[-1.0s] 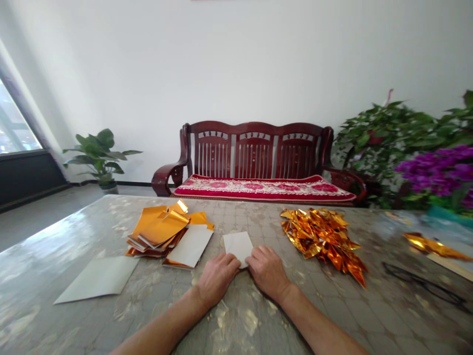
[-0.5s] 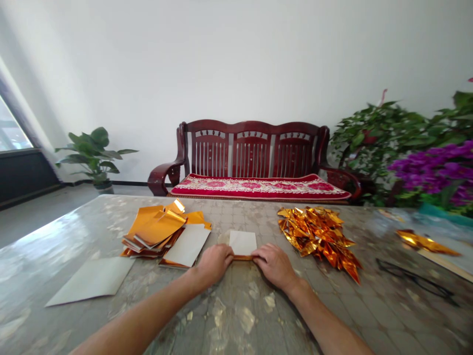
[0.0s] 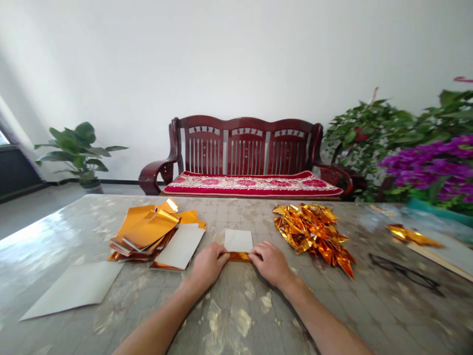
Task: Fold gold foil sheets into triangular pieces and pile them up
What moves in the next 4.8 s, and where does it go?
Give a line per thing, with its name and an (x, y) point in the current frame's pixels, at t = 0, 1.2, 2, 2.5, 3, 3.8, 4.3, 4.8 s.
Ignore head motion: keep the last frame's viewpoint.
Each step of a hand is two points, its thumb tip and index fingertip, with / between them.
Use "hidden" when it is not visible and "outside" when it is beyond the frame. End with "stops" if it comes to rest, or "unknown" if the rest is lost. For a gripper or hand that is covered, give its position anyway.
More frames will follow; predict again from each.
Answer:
small gold foil sheet with white back: (238, 246) (238, 243) (238, 241) (238, 241) (241, 236) (237, 233) stops
left hand: (227, 254)/(226, 260) (227, 254)/(226, 261) (227, 249)/(224, 256) (227, 250)/(227, 256) (228, 241)/(228, 245) stops
right hand: (251, 253)/(252, 260) (249, 251)/(253, 259) (251, 247)/(253, 254) (249, 248)/(253, 255) (250, 245)/(252, 250) (249, 241)/(250, 245) stops

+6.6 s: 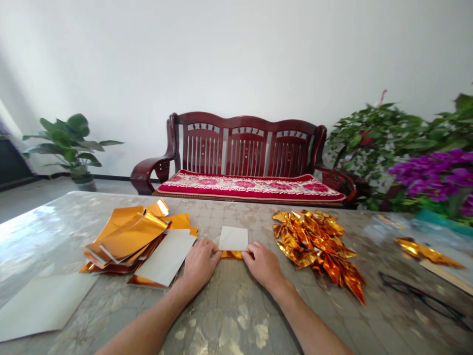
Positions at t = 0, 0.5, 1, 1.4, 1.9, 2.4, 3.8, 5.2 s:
left hand: (218, 251)/(216, 258) (220, 250)/(215, 258) (220, 250)/(215, 258) (220, 250)/(215, 256) (220, 249)/(215, 254) (218, 250)/(215, 252) (218, 269)/(222, 261) (231, 277)/(237, 273)
right hand: (246, 251)/(247, 259) (247, 252)/(248, 257) (248, 253)/(248, 257) (246, 252)/(249, 257) (246, 253)/(250, 257) (246, 251)/(249, 257) (245, 262)/(239, 253) (244, 246)/(243, 249)

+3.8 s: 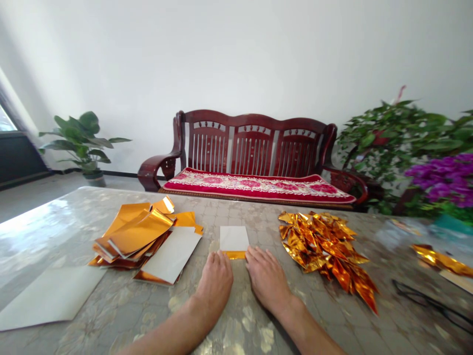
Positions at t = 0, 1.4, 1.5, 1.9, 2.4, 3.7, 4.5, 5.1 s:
small gold foil sheet with white back: (234, 243) (235, 240) (237, 241) (236, 242) (235, 246) (239, 249) (239, 250) (239, 253)
left hand: (222, 269)/(226, 261) (235, 278)/(242, 274) (235, 276)/(243, 269) (236, 266)/(243, 245) (228, 257)/(230, 261) (232, 261)/(229, 266) (229, 257)/(228, 266) (228, 257)/(226, 266)
right hand: (249, 263)/(243, 253) (249, 247)/(248, 250) (252, 245)/(249, 247) (248, 251)/(241, 246) (243, 260)/(241, 261) (247, 264)/(244, 266) (250, 256)/(249, 265) (251, 258)/(251, 266)

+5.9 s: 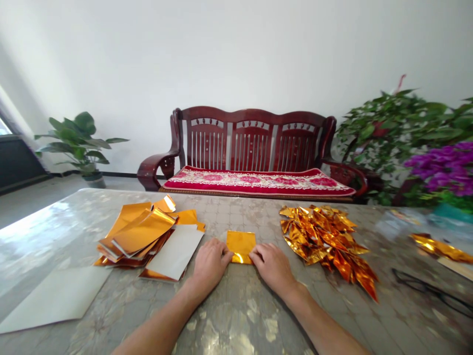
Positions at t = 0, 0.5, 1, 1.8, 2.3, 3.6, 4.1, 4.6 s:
small gold foil sheet with white back: (241, 248) (241, 248) (241, 247) (241, 245) (240, 246) (237, 252) (238, 264) (244, 248)
left hand: (229, 251)/(225, 258) (230, 254)/(225, 258) (231, 253)/(223, 257) (237, 263)/(239, 264) (232, 270)/(237, 265) (235, 260)/(244, 255) (234, 249)/(238, 237) (234, 248)/(236, 247)
right hand: (253, 252)/(254, 258) (253, 253)/(254, 259) (252, 253)/(254, 257) (253, 253)/(254, 251) (254, 253)/(256, 247) (252, 249)/(252, 251) (250, 249)/(247, 253) (259, 246)/(253, 249)

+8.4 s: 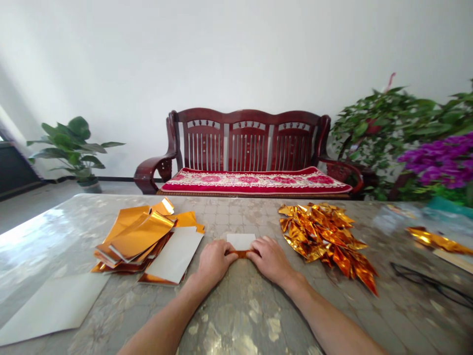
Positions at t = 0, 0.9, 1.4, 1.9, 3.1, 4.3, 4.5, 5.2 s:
left hand: (234, 255)/(233, 258) (233, 252)/(234, 255) (234, 251)/(235, 255) (233, 251)/(234, 254) (231, 247)/(227, 252) (231, 246)/(226, 245) (232, 246)/(236, 243) (237, 261)/(242, 255)
right hand: (248, 253)/(252, 256) (247, 250)/(251, 254) (247, 250)/(252, 254) (247, 250)/(251, 254) (247, 248)/(251, 251) (248, 246)/(251, 247) (248, 246)/(249, 244) (251, 255)/(245, 254)

